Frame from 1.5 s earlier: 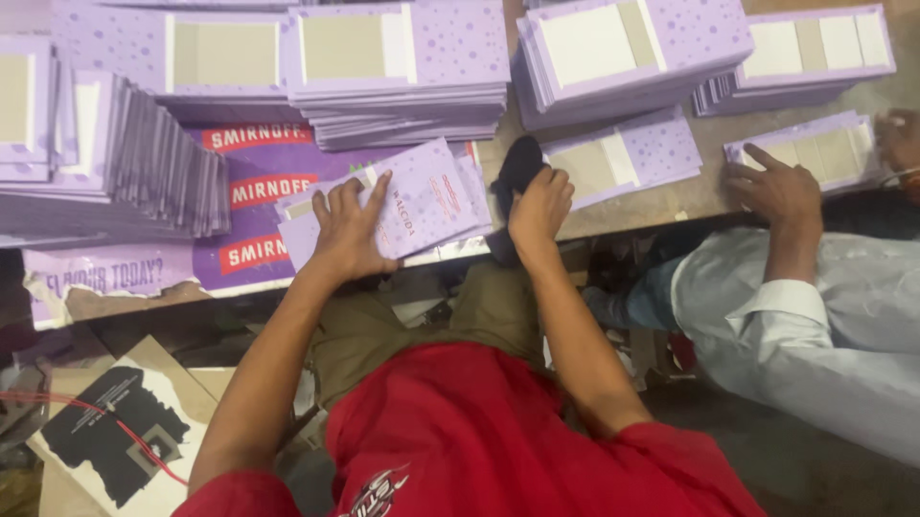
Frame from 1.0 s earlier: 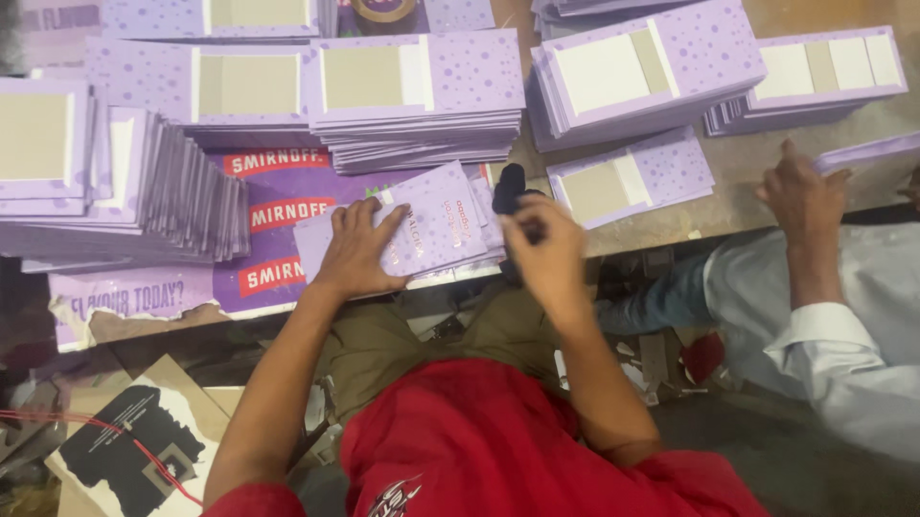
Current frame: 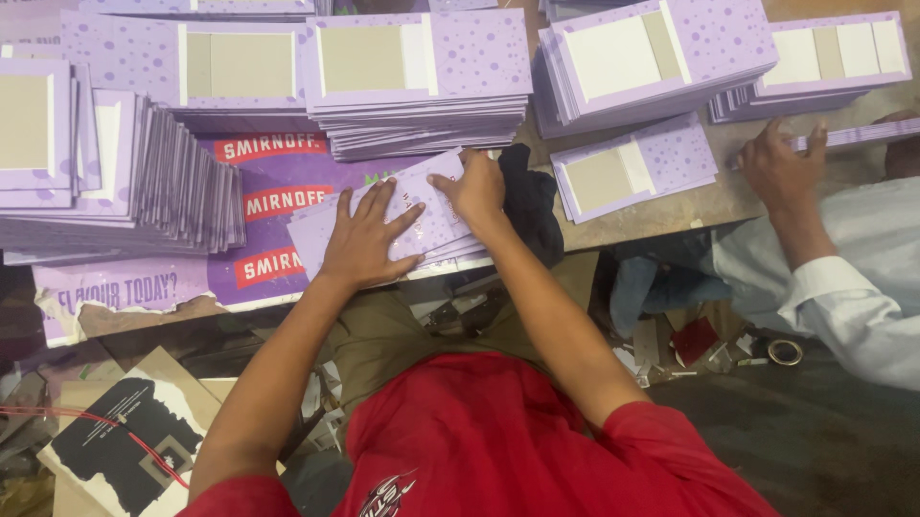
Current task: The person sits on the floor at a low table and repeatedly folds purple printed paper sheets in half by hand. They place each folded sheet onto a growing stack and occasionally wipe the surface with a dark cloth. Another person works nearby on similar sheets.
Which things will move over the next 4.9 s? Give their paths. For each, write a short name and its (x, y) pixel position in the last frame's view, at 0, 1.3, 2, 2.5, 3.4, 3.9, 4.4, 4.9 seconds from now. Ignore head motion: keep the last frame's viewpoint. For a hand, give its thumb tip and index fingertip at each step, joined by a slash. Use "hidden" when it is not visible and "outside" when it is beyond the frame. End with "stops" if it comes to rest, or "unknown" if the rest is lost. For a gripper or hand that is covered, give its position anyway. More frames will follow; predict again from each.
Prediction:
purple dotted printed sheet: (388, 220) (391, 225) (388, 218) (400, 258) (402, 215) stops
left hand: (419, 259)/(421, 204) (384, 193)/(382, 172) (423, 265)/(400, 169) (417, 271)/(427, 252) (434, 263)/(431, 202) (427, 232)/(414, 183) (423, 236)/(413, 193) (421, 235)/(411, 191)
right hand: (431, 179)/(454, 169) (423, 227)/(418, 204) (463, 215)/(452, 202) (480, 200)/(470, 188) (445, 185)/(468, 166) (464, 240)/(478, 225) (449, 186)/(476, 167) (459, 214)/(479, 175)

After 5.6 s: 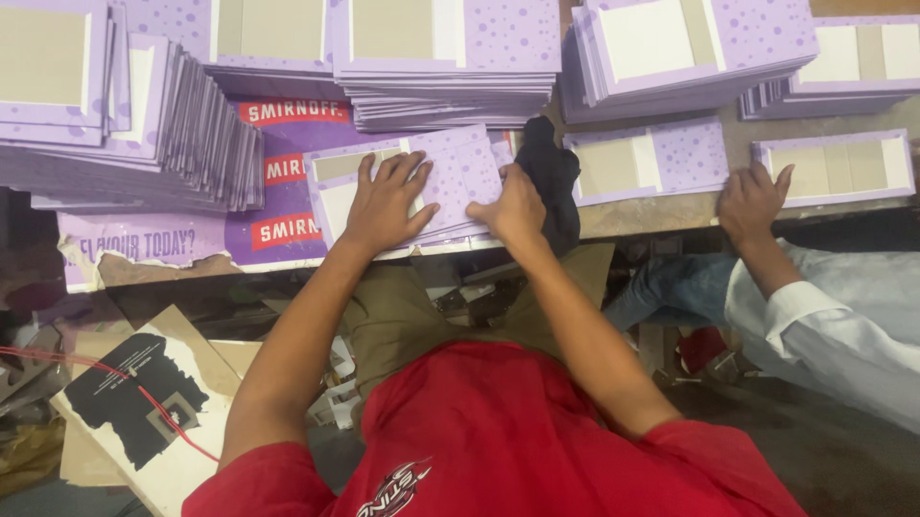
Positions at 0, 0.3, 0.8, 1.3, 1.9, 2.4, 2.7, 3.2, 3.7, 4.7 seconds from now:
dark cloth: (551, 180) (551, 180) (551, 180) (551, 180) (551, 180) (551, 180) (551, 180) (551, 180) (551, 180) (564, 165)
purple dotted printed sheet: (410, 191) (411, 188) (414, 188) (407, 201) (414, 191) (425, 207) (423, 191) (424, 188) (439, 198) (471, 27)
left hand: (435, 208)/(425, 164) (435, 209)/(426, 163) (427, 191)/(410, 147) (419, 170)/(388, 124) (432, 207)/(370, 120) (433, 212)/(418, 163) (438, 225)/(438, 209) (434, 175)/(423, 146) (435, 227)/(439, 187) (463, 2)/outside
right hand: (470, 207)/(502, 172) (472, 215)/(501, 173) (484, 183)/(490, 171) (418, 214)/(426, 201) (486, 186)/(488, 177) (516, 178)/(510, 168) (489, 179)/(488, 157) (483, 189)/(485, 160) (510, 190)/(513, 167) (548, 195)/(573, 161)

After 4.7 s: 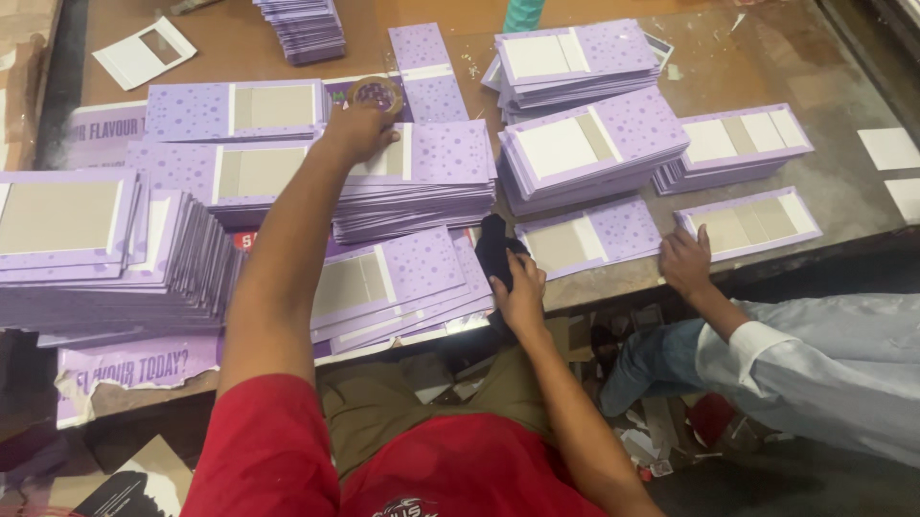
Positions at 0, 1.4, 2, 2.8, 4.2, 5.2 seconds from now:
dark cloth: (497, 254) (371, 293) (472, 245) (471, 244) (490, 252) (497, 266)
purple dotted printed sheet: (408, 154) (388, 163) stops
purple dotted printed sheet: (381, 276) (373, 292) (375, 289) (388, 310) (368, 295) (373, 295)
left hand: (396, 138)/(390, 125) (388, 338)/(347, 257) (388, 335)/(350, 265) (381, 333)/(385, 318) (382, 340)/(370, 258) (400, 329)/(388, 274)
right hand: (495, 281)/(510, 249) (378, 321)/(371, 290) (476, 257)/(499, 238) (474, 253)/(490, 244) (471, 264)/(494, 235) (409, 259)/(433, 236)

